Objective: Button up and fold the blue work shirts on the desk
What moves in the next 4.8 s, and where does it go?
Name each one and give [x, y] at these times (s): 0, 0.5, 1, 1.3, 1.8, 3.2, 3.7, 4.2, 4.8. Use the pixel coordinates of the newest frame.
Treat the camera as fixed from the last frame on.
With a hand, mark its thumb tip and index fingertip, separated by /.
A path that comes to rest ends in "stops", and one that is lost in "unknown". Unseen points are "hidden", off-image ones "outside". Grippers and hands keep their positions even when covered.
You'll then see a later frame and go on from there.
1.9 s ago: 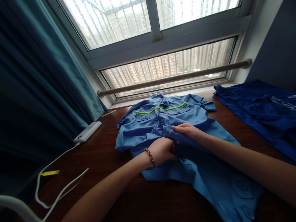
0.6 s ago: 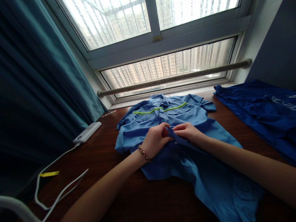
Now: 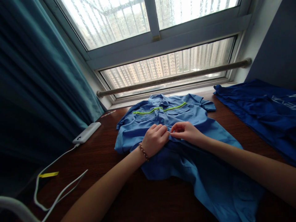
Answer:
light blue work shirt with neon stripe: [170, 133] [169, 132] [169, 131] [169, 130] [166, 137] [165, 155] [166, 160] [167, 167] [171, 142]
left hand: [171, 136]/[167, 136] [164, 131]/[165, 131] [166, 131]/[165, 132] [166, 140]/[168, 129] [117, 169]/[127, 154] unknown
right hand: [170, 135]/[171, 134] [175, 133]/[172, 130] [174, 134]/[172, 133] [187, 126]/[179, 123] [224, 161]/[210, 151] [246, 182]/[251, 154] unknown

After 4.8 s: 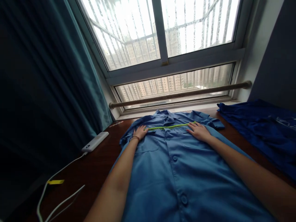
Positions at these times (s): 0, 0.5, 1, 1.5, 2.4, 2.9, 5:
light blue work shirt with neon stripe: [175, 157] [179, 156] [176, 156] [176, 161] [179, 163] stops
left hand: [149, 128]/[146, 126] [152, 126]/[150, 126] [176, 136]/[174, 129] [180, 142]/[178, 133] [185, 129]/[176, 133] [191, 133]/[188, 127] [123, 112]/[126, 111]
right hand: [186, 130]/[186, 124] [180, 135]/[181, 129] [171, 120]/[175, 118] [176, 120]/[181, 120] [220, 108]/[222, 108] [199, 97]/[196, 93] [190, 123]/[192, 120]

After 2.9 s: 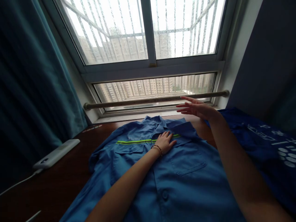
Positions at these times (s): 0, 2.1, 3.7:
light blue work shirt with neon stripe: [162, 176] [163, 176] [164, 160]
left hand: [176, 141]/[174, 134] [99, 118]/[104, 116] [124, 115]/[122, 114]
right hand: [186, 104]/[182, 99] [176, 129]/[178, 125] [178, 106]/[179, 106]

